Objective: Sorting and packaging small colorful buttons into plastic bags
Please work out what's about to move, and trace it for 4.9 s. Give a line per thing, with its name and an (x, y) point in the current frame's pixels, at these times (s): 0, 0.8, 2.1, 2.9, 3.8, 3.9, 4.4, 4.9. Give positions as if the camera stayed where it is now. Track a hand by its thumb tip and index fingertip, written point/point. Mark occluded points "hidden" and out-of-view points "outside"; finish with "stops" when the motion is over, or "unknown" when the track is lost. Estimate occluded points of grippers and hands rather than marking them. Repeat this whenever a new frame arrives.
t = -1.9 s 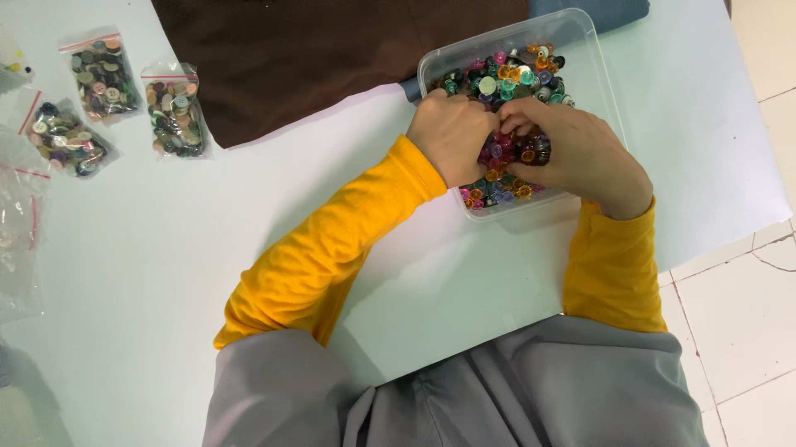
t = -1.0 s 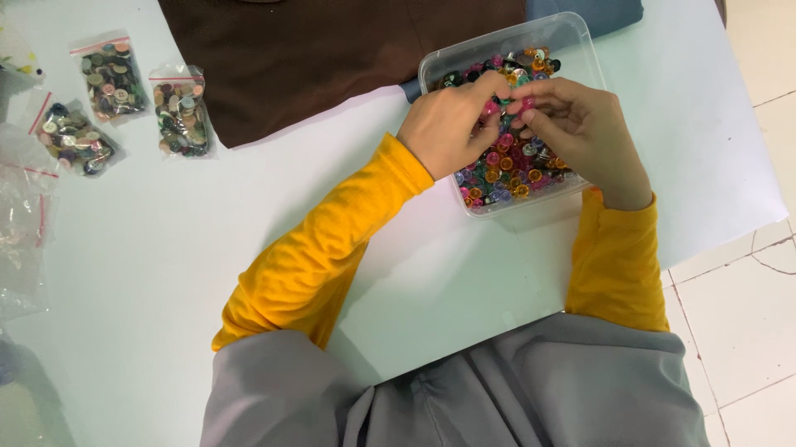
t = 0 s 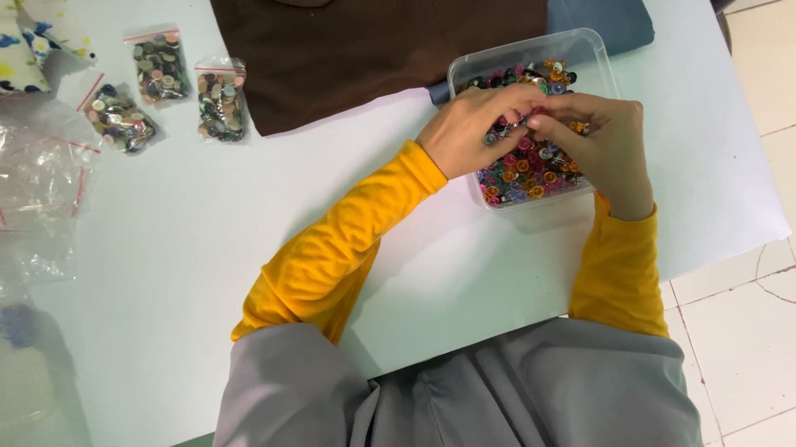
pink button: (511, 117) (310, 186) (318, 182) stops
pink button: (535, 112) hidden (340, 175) stops
pink button: hidden hidden hidden hidden (283, 165) (257, 181) (267, 199) (259, 199)
pink button: hidden hidden hidden hidden (407, 160) (356, 190) (307, 191) (365, 173)
left hand: (521, 127)/(544, 102) (315, 187)/(312, 183) (509, 152)/(516, 156) (512, 138)/(514, 139) (288, 174)/(289, 156) (266, 190)/(264, 175) (279, 206)/(274, 192) (274, 203)/(270, 191)
right hand: (531, 119)/(532, 107) (352, 181)/(344, 180) (548, 150)/(529, 132) (533, 155)/(532, 132) (401, 170)/(385, 166) (352, 197)/(337, 193) (299, 197)/(289, 193) (349, 185)/(341, 164)

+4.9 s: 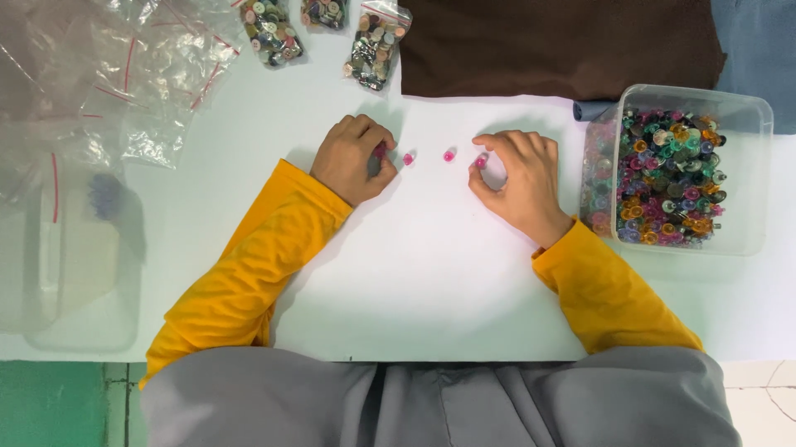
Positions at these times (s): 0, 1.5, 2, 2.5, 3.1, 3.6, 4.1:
pink button: hidden hidden hidden hidden hidden (677, 156) (512, 146)
left hand: (386, 160)/(388, 148) (465, 193)/(474, 162) (622, 211)/(647, 166) (620, 157)/(632, 165) (672, 159)/(700, 129) (682, 167)/(687, 160) (510, 152)/(525, 134)
right hand: (471, 167)/(475, 145) (565, 187)/(581, 172) (656, 215)/(663, 189) (660, 189)/(670, 167) (727, 154)/(699, 154) (699, 168)/(711, 157) (624, 184)/(625, 178)

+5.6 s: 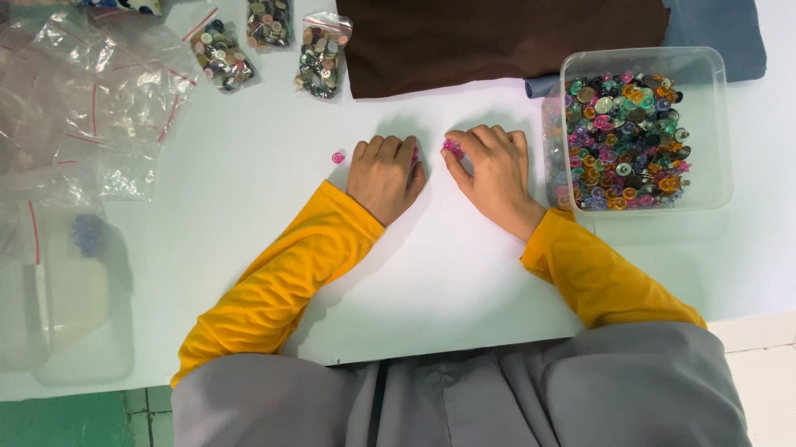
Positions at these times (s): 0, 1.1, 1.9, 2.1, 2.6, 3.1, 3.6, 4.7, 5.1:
pink button: hidden hidden (582, 129) (483, 133) (340, 162) (338, 155) (341, 162) stops
pink button: hidden hidden (648, 122) (602, 124) (399, 159) (383, 158) (390, 156) (384, 160) (384, 160)
left hand: (418, 164)/(412, 141) (571, 164)/(576, 163) (585, 139)/(592, 122) (480, 142)/(493, 123) (344, 172)/(343, 157) (353, 176)/(342, 147) (350, 167)/(343, 151) (588, 189)/(595, 157) (580, 146)/(587, 137)
right hand: (445, 149)/(448, 139) (609, 163)/(612, 156) (657, 126)/(655, 110) (608, 125)/(602, 114) (395, 164)/(387, 149) (368, 163)/(368, 145) (373, 155)/(378, 150) (625, 175)/(620, 138) (607, 164)/(614, 141)

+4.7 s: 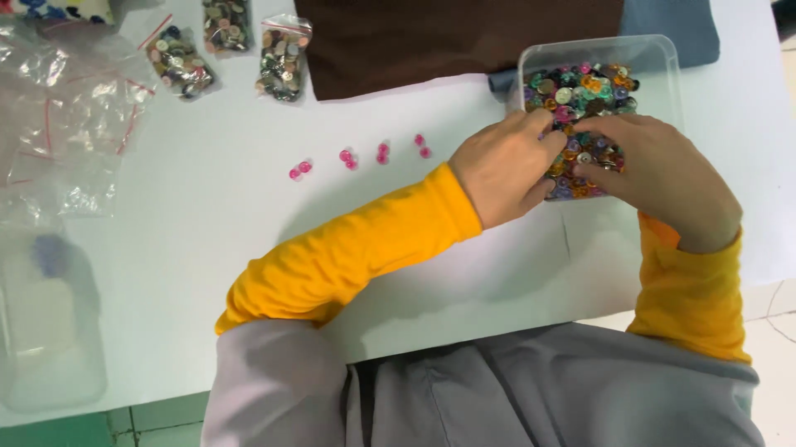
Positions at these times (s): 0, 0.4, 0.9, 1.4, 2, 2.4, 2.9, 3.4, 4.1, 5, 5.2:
pink button: hidden hidden hidden hidden hidden (457, 118) (203, 172) (241, 177) hidden hidden hidden
small clear zip bag: hidden hidden hidden hidden hidden hidden hidden hidden hidden (111, 165) (199, 171)
left hand: (547, 182)/(551, 149) (544, 138)/(551, 129) (533, 135)/(555, 103) (547, 114)/(545, 120) (562, 112)/(559, 108) (452, 125)/(477, 114) (214, 174)/(189, 154) (254, 179)/(242, 160) (130, 183)/(97, 166) (157, 185)/(143, 186) (203, 196)/(193, 200)
right hand: (582, 165)/(576, 129) (568, 155)/(574, 132) (582, 131)/(576, 110) (571, 132)/(574, 134) (580, 114)/(580, 112) (483, 114)/(486, 109) (268, 156)/(262, 147) (262, 167)/(258, 168) (161, 196)/(142, 180) (120, 165)/(104, 145) (220, 156)/(210, 121)

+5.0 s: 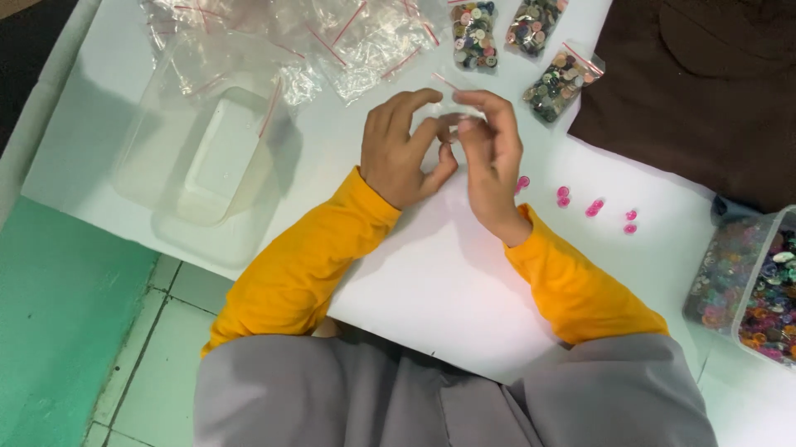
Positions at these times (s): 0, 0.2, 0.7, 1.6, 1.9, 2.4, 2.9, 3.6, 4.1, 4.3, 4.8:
pink button: hidden hidden hidden (497, 160) (497, 160) (497, 160) (497, 160) (521, 150) (555, 153) (546, 159) (486, 173)
pink button: hidden hidden hidden (508, 161) (508, 161) (508, 161) (508, 161) (528, 151) (509, 158) (502, 160) (486, 166)
small clear zip bag: (442, 109) (493, 153) (477, 184) (483, 209) (480, 215) (469, 202) (441, 164) (447, 151) (512, 172) (510, 172) (484, 140)
left hand: (446, 142)/(439, 137) (472, 172)/(468, 172) (476, 170)/(476, 154) (487, 205)/(497, 190) (478, 214)/(485, 202) (480, 196)/(494, 179) (442, 140)/(458, 134) (441, 120)/(469, 121) (514, 154)/(542, 166) (513, 152)/(543, 157) (476, 96)/(506, 106)
right hand: (468, 120)/(464, 96) (523, 152)/(545, 123) (508, 182)/(526, 170) (504, 195)/(508, 193) (504, 200)/(503, 198) (510, 208)/(505, 204) (514, 181)/(512, 156) (522, 151)/(521, 144) (564, 155)/(550, 140) (550, 157)/(544, 145) (537, 177)/(531, 159)

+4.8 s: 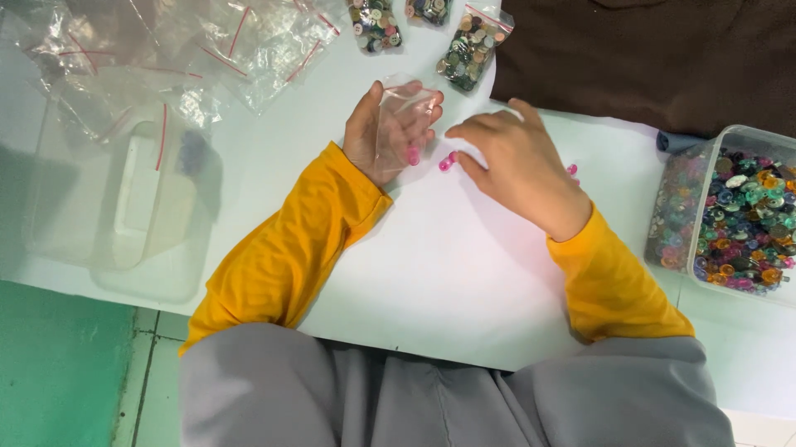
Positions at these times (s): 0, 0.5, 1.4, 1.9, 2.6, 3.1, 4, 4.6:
pink button: (534, 169) (534, 169) (534, 169) (534, 169) (534, 169) (534, 169) (538, 169) (550, 146)
pink button: (444, 165) (472, 119) (425, 173) hidden hidden hidden hidden hidden
pink button: (532, 176) (532, 176) (532, 176) (532, 176) (532, 176) (532, 176) (533, 176) (539, 150)
pink button: (453, 156) (479, 118) (426, 166) hidden hidden hidden hidden hidden
small clear zip bag: (403, 127) (413, 138) (423, 148) (339, 92) (405, 132) (432, 150) (477, 138) (500, 169)
left hand: (380, 84)/(419, 87) (403, 96)/(436, 96) (409, 110)/(445, 112) (299, 49)/(333, 46) (390, 94)/(424, 91) (422, 106)/(456, 110) (462, 94)/(497, 98) (503, 167)/(526, 138)
right hand: (459, 155)/(450, 137) (474, 127)/(467, 113) (484, 126)/(472, 111) (440, 139)/(426, 143) (488, 115)/(482, 100) (511, 160)/(502, 156) (536, 180)/(527, 168) (533, 158)/(532, 140)

